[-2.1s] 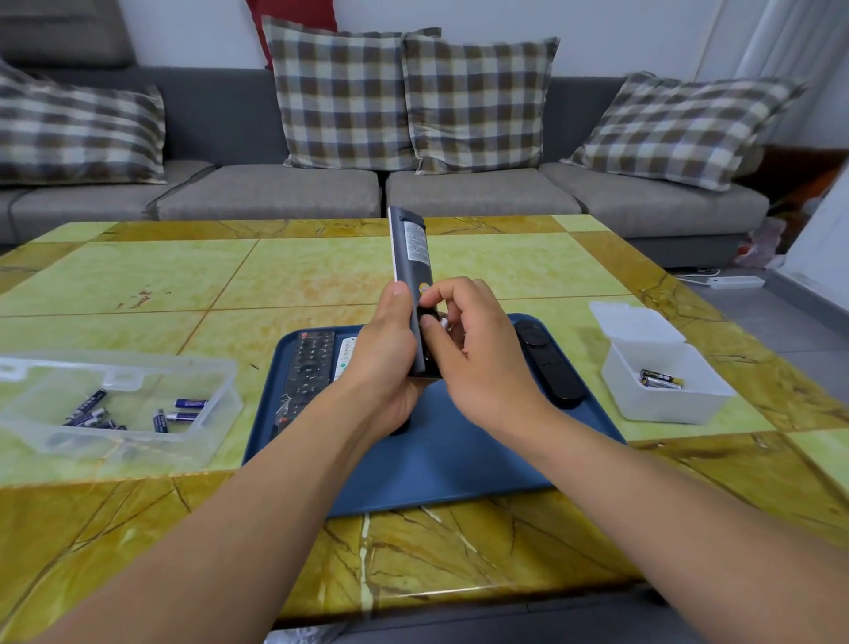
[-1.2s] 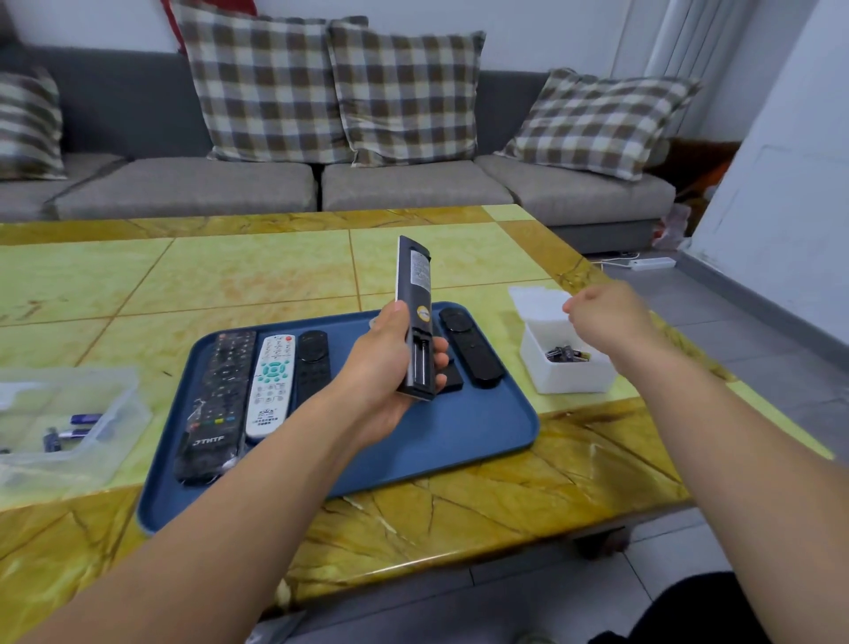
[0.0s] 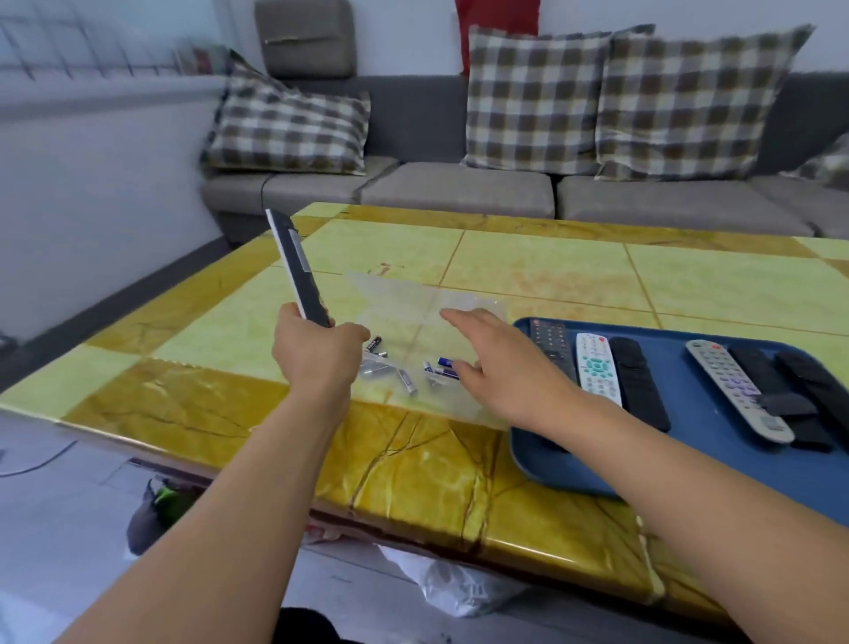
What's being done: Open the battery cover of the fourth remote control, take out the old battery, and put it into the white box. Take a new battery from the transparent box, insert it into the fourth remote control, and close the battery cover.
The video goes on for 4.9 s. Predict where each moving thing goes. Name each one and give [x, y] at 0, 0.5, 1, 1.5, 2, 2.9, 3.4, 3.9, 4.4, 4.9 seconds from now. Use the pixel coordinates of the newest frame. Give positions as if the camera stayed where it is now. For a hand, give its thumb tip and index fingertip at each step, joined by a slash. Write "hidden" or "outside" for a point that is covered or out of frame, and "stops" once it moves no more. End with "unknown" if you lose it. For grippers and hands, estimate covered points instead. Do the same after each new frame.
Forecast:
silver remote with dark gray back: [302, 276] [320, 291] [315, 304] [313, 308] [297, 332] [610, 305] [757, 322] [737, 322] [696, 306] [706, 306]
purple AAA battery: hidden hidden hidden hidden [418, 343] [690, 323] [813, 329] [767, 347] [723, 338] [708, 349]
purple AAA battery: hidden hidden hidden hidden hidden hidden outside [835, 334] [774, 354] [771, 364]
left hand: [364, 328]/[331, 311] [363, 341]/[343, 324] [359, 342]/[334, 334] [359, 342]/[340, 339] [354, 349]/[330, 351] [598, 288]/[638, 310] [758, 313]/[795, 338] [744, 318]/[759, 332] [713, 304]/[726, 329] [725, 308]/[745, 317]
right hand: [452, 359]/[440, 310] [468, 346]/[453, 344] [451, 359]/[451, 367] [441, 346]/[442, 339] [417, 340]/[424, 351] [692, 293]/[689, 295] [793, 301]/[833, 307] [749, 327]/[789, 323] [711, 345]/[706, 325] [707, 358]/[711, 345]

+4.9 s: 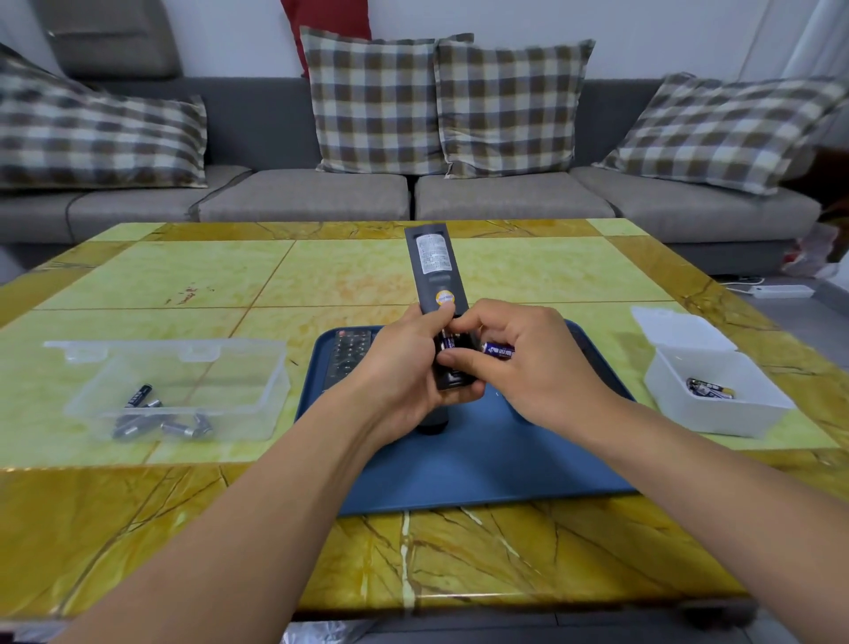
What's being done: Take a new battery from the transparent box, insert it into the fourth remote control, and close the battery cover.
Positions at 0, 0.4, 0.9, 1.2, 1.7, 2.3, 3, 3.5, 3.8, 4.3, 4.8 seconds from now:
silver remote with dark gray back: [440, 303] [441, 297] [424, 287] [435, 292] [433, 290] [477, 329] [461, 304] [416, 291] [408, 294] [446, 306] [470, 309]
small dark gray battery cover: hidden hidden [541, 376] [541, 376] hidden hidden [535, 375] [474, 341] [456, 343] [465, 351] hidden
purple AAA battery: [447, 345] [460, 344] [443, 334] [447, 336] [448, 333] [486, 353] [472, 347] [438, 315] hidden hidden hidden
purple AAA battery: [497, 351] [522, 325] [512, 317] [484, 307] [486, 350] [496, 350] [481, 347] [447, 313] hidden hidden hidden
left hand: [457, 303]/[472, 309] [458, 315]/[471, 303] [441, 306]/[452, 289] [442, 302]/[471, 311] [448, 311]/[467, 297] [485, 328]/[515, 333] [486, 329]/[482, 312] [410, 284]/[456, 297] [429, 306]/[437, 297] [456, 320]/[471, 314] [498, 369]/[491, 321]
right hand: [447, 354]/[450, 340] [512, 304]/[486, 311] [499, 320]/[504, 299] [478, 321]/[485, 308] [467, 341]/[459, 335] [484, 306]/[494, 311] [550, 380]/[538, 365] [459, 348]/[455, 317] [438, 369]/[436, 314] [467, 368]/[454, 329] [471, 328]/[474, 362]

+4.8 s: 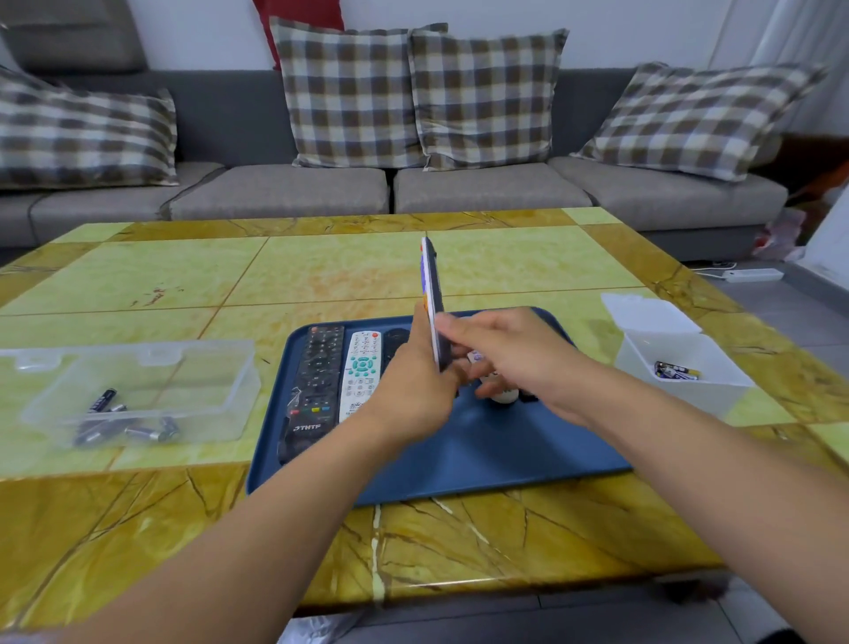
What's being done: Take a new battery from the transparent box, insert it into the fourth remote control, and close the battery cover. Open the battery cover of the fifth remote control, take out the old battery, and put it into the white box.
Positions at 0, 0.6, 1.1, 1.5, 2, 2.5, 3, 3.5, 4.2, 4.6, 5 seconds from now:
silver remote with dark gray back: [434, 300] [441, 375] [452, 397] stops
slim black remote: [394, 345] [394, 345] [360, 363] [350, 331] [435, 340] [462, 347] [431, 363] [428, 363] [435, 361] [425, 361] [427, 355]
long black battery cover: hidden hidden hidden hidden [460, 304] [478, 304] [498, 295] [516, 358] [493, 369] stops
purple AAA battery: hidden hidden hidden hidden hidden hidden [454, 320] [452, 310] [456, 305] [458, 309] [446, 293]
left hand: [466, 359]/[458, 311] [412, 434]/[397, 350] [375, 442]/[373, 359] [380, 431]/[370, 356] [452, 323]/[489, 333] [475, 323]/[477, 338] [440, 298]/[455, 343] [443, 320]/[459, 332] [453, 317]/[469, 318] [463, 325]/[470, 321] [447, 306]/[462, 328]
right hand: [435, 319]/[442, 353] [472, 361]/[475, 366] [369, 401]/[394, 381] [404, 360]/[413, 349] [492, 289]/[465, 270] [465, 309]/[472, 278] [511, 265]/[520, 272] [524, 338]/[546, 350] [468, 299]/[473, 276] [473, 291]/[473, 266] [456, 279]/[458, 263]

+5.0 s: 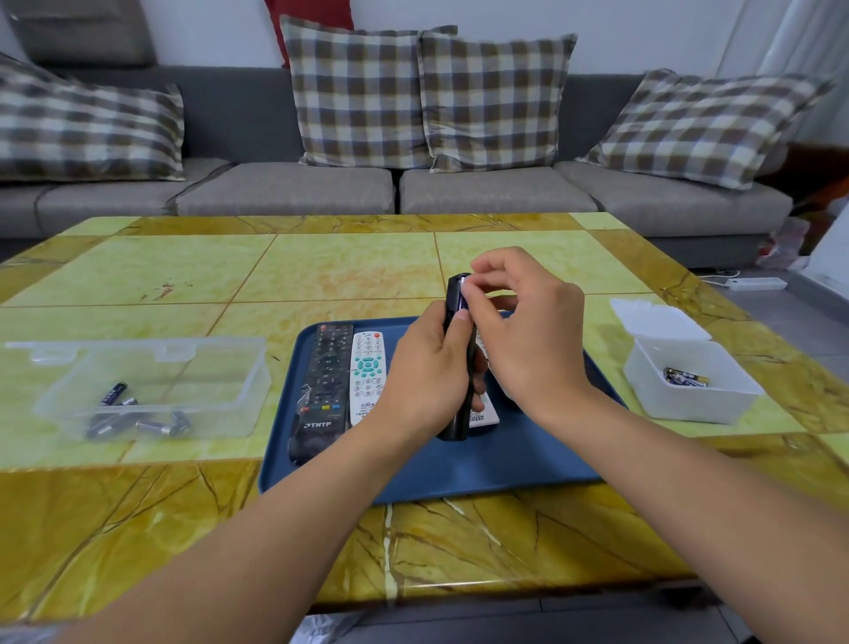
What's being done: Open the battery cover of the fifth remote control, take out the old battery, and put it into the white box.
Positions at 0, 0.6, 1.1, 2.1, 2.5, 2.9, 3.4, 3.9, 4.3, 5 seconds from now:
slim black remote: [459, 356] [451, 360] [449, 352] [427, 332] [419, 367] [422, 289] [417, 279] [422, 281] [412, 284] [439, 293]
purple AAA battery: [463, 295] [461, 309] [455, 309] [445, 309] [453, 309] [462, 309] [474, 309] [476, 320] [466, 327] [485, 312]
purple AAA battery: hidden hidden hidden hidden [457, 325] [439, 323] [414, 311] [422, 314] [432, 320] [449, 330]
left hand: [463, 307]/[477, 329] [463, 319]/[462, 346] [465, 314]/[464, 338] [444, 318]/[435, 336] [449, 325]/[466, 339] [393, 277]/[419, 279] [410, 283]/[429, 257] [411, 285]/[426, 261] [413, 295]/[419, 263] [433, 296]/[443, 264]
right hand: [474, 281]/[476, 265] [475, 289]/[465, 282] [465, 297]/[482, 281] [447, 293]/[454, 291] [480, 287]/[465, 308] [441, 316]/[440, 340] [435, 301]/[442, 283] [429, 311]/[441, 297] [426, 308]/[430, 300] [458, 303]/[453, 289]

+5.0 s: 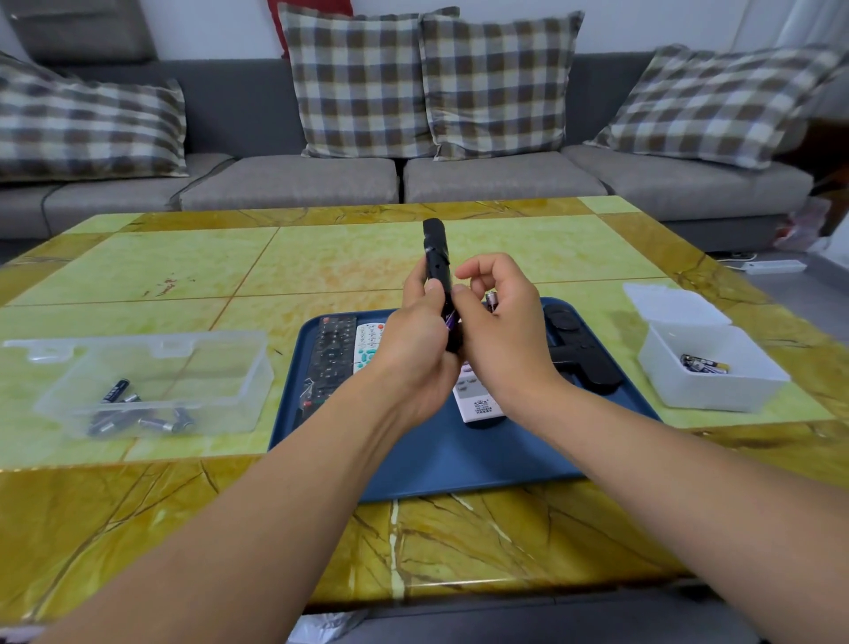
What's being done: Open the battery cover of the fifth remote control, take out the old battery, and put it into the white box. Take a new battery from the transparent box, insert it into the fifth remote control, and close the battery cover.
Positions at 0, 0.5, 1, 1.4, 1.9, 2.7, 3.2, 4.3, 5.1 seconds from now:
slim black remote: [442, 281] [473, 281] [540, 301] [459, 275] [54, 266] outside [15, 360] [130, 289] [486, 296]
purple AAA battery: [490, 300] [500, 317] [694, 352] hidden hidden hidden hidden hidden hidden
purple AAA battery: [452, 320] [509, 329] [703, 357] hidden hidden hidden hidden hidden hidden
purple AAA battery: hidden hidden hidden hidden hidden hidden hidden [256, 340] [486, 319]
purple AAA battery: hidden hidden hidden hidden hidden hidden hidden [321, 367] [554, 300]
left hand: [435, 285]/[445, 252] [467, 291]/[471, 257] [541, 321]/[533, 281] [484, 306]/[488, 293] [118, 292]/[105, 299] [69, 374]/[11, 384] [76, 384]/[66, 380] [121, 288]/[167, 294] [477, 284]/[517, 292]
right hand: [462, 292]/[456, 277] [488, 319]/[487, 315] [712, 335]/[705, 334] [550, 284]/[539, 292] [252, 404]/[208, 411] [166, 389]/[175, 348] [177, 418]/[199, 398] [256, 342]/[235, 329] [488, 297]/[487, 300]

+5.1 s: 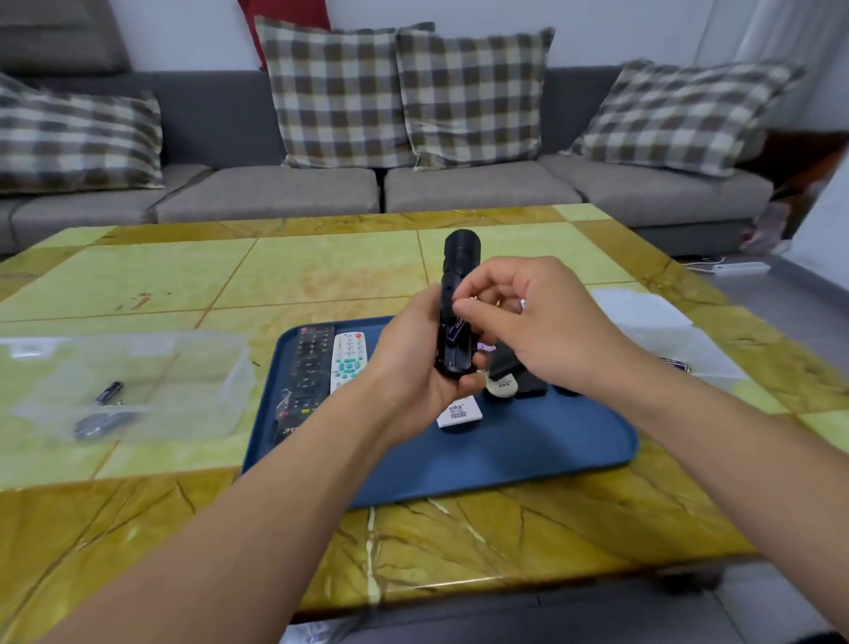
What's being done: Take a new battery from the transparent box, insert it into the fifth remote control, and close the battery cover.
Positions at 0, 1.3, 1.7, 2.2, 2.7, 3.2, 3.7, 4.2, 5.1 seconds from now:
slim black remote: [458, 303] [395, 290] [400, 288] [408, 301] [389, 294] [392, 290] [422, 297] [396, 301] [394, 308]
long black battery cover: [504, 364] [504, 364] [504, 364] hidden hidden hidden hidden [503, 345] [431, 325]
purple AAA battery: [458, 325] [407, 335] [412, 330] [413, 331] [402, 325] [408, 329] [429, 338] [405, 326] [416, 350]
purple AAA battery: [521, 305] [483, 343] [466, 284] [446, 273] [410, 317] [423, 325] [438, 335] [414, 324] [423, 349]
left hand: [449, 291]/[488, 299] [411, 313]/[418, 284] [419, 306]/[424, 271] [420, 307]/[456, 308] [403, 303]/[424, 292] [406, 301]/[425, 286] [420, 308]/[449, 290] [424, 332]/[427, 297] [376, 290]/[421, 304]
right hand: [459, 304]/[458, 306] [479, 317]/[449, 312] [453, 300]/[449, 275] [436, 290]/[436, 252] [417, 326]/[418, 321] [417, 337]/[407, 311] [433, 313]/[436, 306] [495, 350]/[476, 333] [414, 332]/[425, 277]

